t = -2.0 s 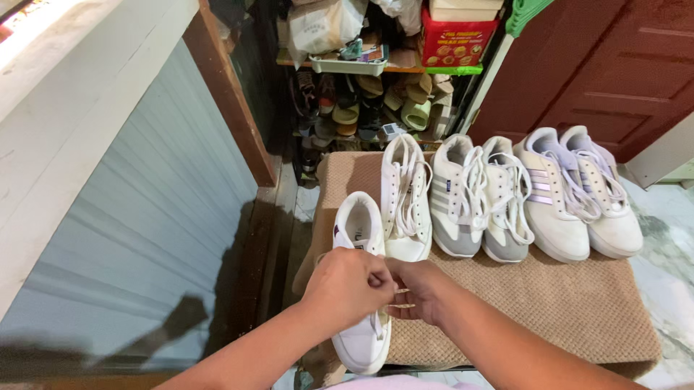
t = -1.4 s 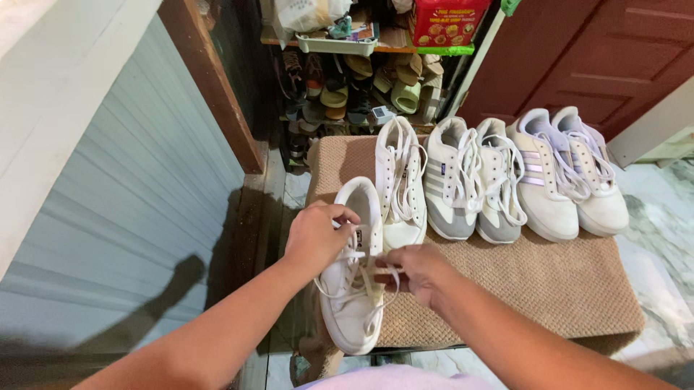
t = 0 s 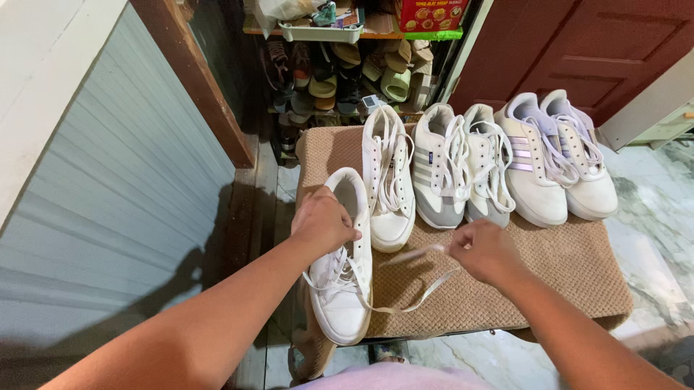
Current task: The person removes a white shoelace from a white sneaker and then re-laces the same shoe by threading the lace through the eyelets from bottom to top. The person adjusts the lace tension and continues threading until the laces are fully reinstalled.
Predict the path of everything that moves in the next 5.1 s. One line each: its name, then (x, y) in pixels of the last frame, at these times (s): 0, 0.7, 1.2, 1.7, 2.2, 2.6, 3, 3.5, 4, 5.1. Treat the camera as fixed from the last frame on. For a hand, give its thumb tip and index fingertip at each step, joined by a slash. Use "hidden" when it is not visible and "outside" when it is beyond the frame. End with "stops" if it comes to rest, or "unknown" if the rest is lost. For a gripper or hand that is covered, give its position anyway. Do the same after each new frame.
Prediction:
white shoelace: (397, 303) (353, 278) (372, 276) (369, 274) (362, 279) (364, 278) (360, 278) (360, 277) (358, 279) (351, 277)
left hand: (359, 239)/(347, 233) (326, 293)/(323, 278) (368, 288)/(357, 287) (338, 238)/(326, 242) (338, 245)/(331, 244) (339, 257)/(330, 259) (334, 240)/(322, 246) (344, 256)/(332, 256) (329, 254)/(323, 254) (334, 248)/(324, 251)
right hand: (443, 250)/(454, 250) (357, 263)/(361, 258) (389, 226)/(396, 235) (409, 226)/(409, 217) (348, 230)/(356, 222) (351, 230)/(357, 223) (350, 240)/(354, 239) (349, 237)/(353, 234) (338, 250)/(344, 253) (343, 236)/(343, 234)

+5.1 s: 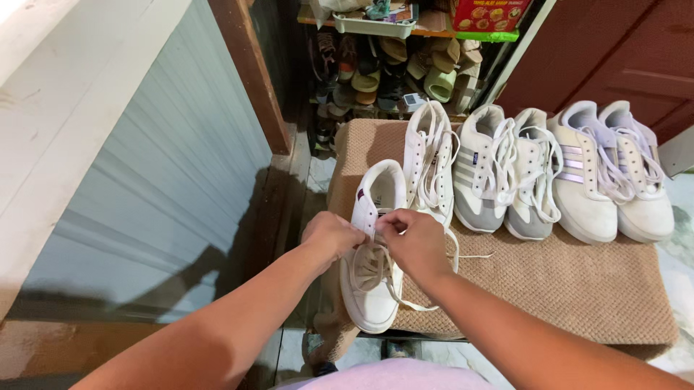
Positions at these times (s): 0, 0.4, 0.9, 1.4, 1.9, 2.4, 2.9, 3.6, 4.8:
white shoelace: (381, 271) (378, 269) (372, 262) (382, 249) (373, 272) (360, 269) (358, 274) (364, 281) (361, 235)
left hand: (366, 240)/(355, 243) (361, 247)/(356, 245) (367, 230)/(354, 246) (369, 243)/(355, 246) (365, 246)/(356, 244) (358, 254)/(348, 259) (368, 240)/(354, 245) (368, 236)/(363, 238) (300, 203)/(301, 210)
right hand: (378, 230)/(377, 228) (379, 231)/(382, 228) (368, 248)/(368, 248) (353, 291)/(352, 286) (376, 233)/(382, 233) (365, 242)/(369, 253) (363, 258)/(363, 256) (376, 257)/(377, 254) (453, 230)/(455, 224)

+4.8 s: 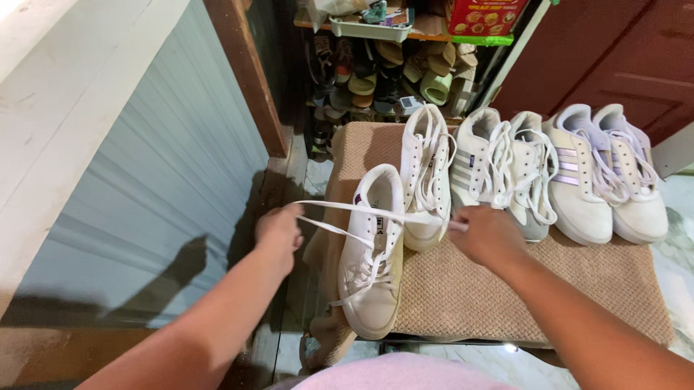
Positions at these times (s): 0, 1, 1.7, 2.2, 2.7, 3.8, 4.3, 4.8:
white shoelace: (360, 239) (387, 228) (428, 253) (422, 268) (390, 275) (381, 282) (387, 276) (377, 246)
left hand: (299, 207)/(300, 214) (351, 219)/(354, 216) (380, 263)/(382, 263) (381, 265)/(377, 261) (380, 265)/(380, 257) (385, 264)/(382, 262) (388, 263)/(384, 246) (376, 202)/(366, 199)
right hand: (452, 234)/(454, 228) (440, 183)/(440, 179) (556, 215)/(550, 214) (466, 258)/(469, 242) (392, 253)/(398, 267) (392, 265)/(392, 268) (409, 250)/(417, 244) (402, 250)/(408, 244)

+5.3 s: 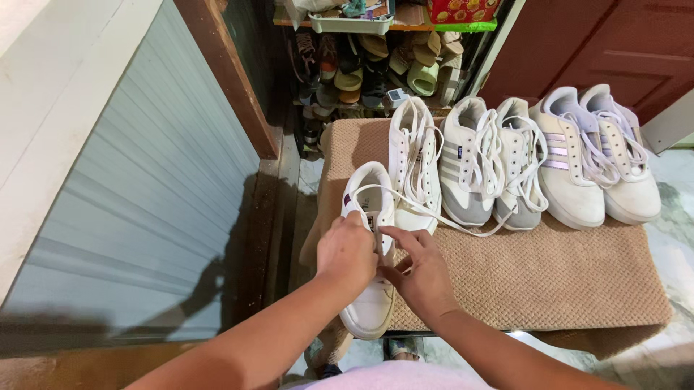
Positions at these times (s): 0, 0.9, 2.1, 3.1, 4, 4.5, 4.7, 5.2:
white shoelace: (403, 200) (401, 201) (396, 224) (398, 259) (391, 295) (409, 287) (411, 291) (396, 299)
left hand: (373, 261)/(366, 250) (373, 257)/(369, 250) (381, 251)/(378, 248) (395, 267)/(389, 267) (402, 285)/(396, 275) (397, 254)/(379, 262) (395, 261)/(378, 259) (403, 293)/(395, 281)
right hand: (381, 272)/(381, 228) (376, 270)/(376, 227) (387, 259)/(391, 260) (397, 260)/(398, 264) (398, 255)/(389, 264) (417, 269)/(416, 279) (412, 272)/(407, 274) (398, 259)/(390, 263)

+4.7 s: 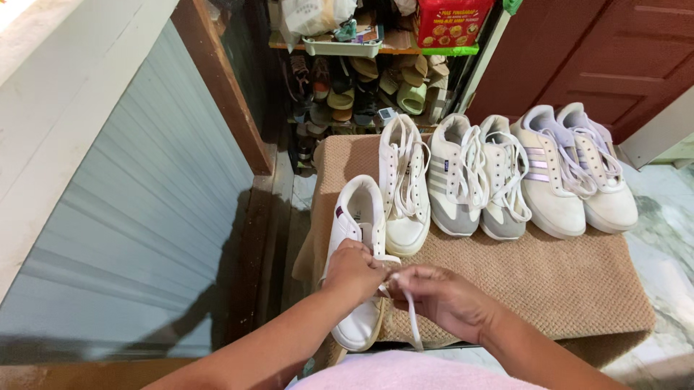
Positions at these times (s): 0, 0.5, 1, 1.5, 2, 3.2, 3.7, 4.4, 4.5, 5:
white shoelace: (406, 299) (391, 307) (401, 303) (391, 325) (379, 298) (379, 289) (381, 290) (385, 286) (390, 280) (385, 295)
left hand: (390, 270)/(374, 268) (398, 301)/(390, 290) (390, 273)/(378, 278) (389, 289)/(388, 282) (369, 256)/(372, 251) (343, 248)/(347, 242) (340, 274)/(332, 269) (348, 263)/(350, 265) (341, 259)/(340, 262) (352, 265)/(343, 270)
right hand: (406, 280)/(401, 282) (393, 268)/(385, 273) (404, 290)/(410, 292) (385, 265)/(382, 272) (388, 261)/(392, 269) (438, 254)/(434, 257) (408, 272)/(416, 268) (419, 231)/(419, 229) (441, 224)/(444, 220) (436, 240)/(441, 225)

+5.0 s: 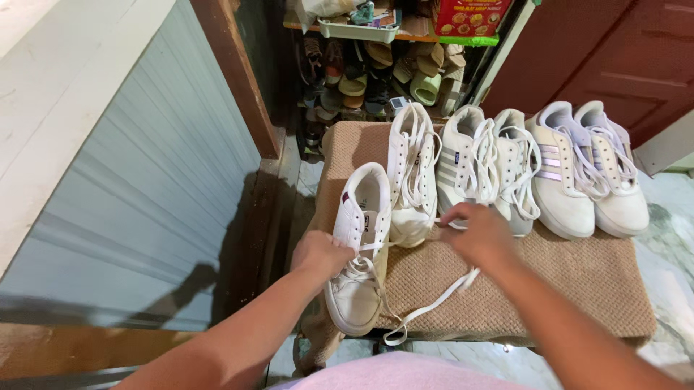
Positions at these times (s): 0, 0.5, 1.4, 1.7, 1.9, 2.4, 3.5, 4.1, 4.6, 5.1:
white sneaker with purple patch: (359, 249) (358, 249) (360, 252) (362, 252) (359, 252) (361, 257) (360, 250) (365, 251) (373, 251) (372, 251)
white shoelace: (385, 287) (425, 257) (436, 253) (436, 252) (436, 251) (387, 294) (381, 286) (379, 284) (443, 294) (351, 271)
left hand: (353, 255)/(344, 259) (344, 250)/(348, 254) (354, 249)/(353, 256) (350, 248)/(352, 255) (355, 254)/(351, 256) (354, 272)/(352, 274) (349, 252)/(345, 258) (347, 247)/(356, 259) (364, 249)/(355, 267) (358, 262)/(355, 266)
right hand: (440, 235)/(446, 220) (357, 265)/(360, 256) (350, 266)/(362, 258) (358, 266)/(362, 259) (362, 271)/(363, 264) (360, 252)/(368, 262) (360, 256)/(359, 263) (361, 251)/(362, 261) (346, 290)/(346, 290) (367, 261)/(365, 275)

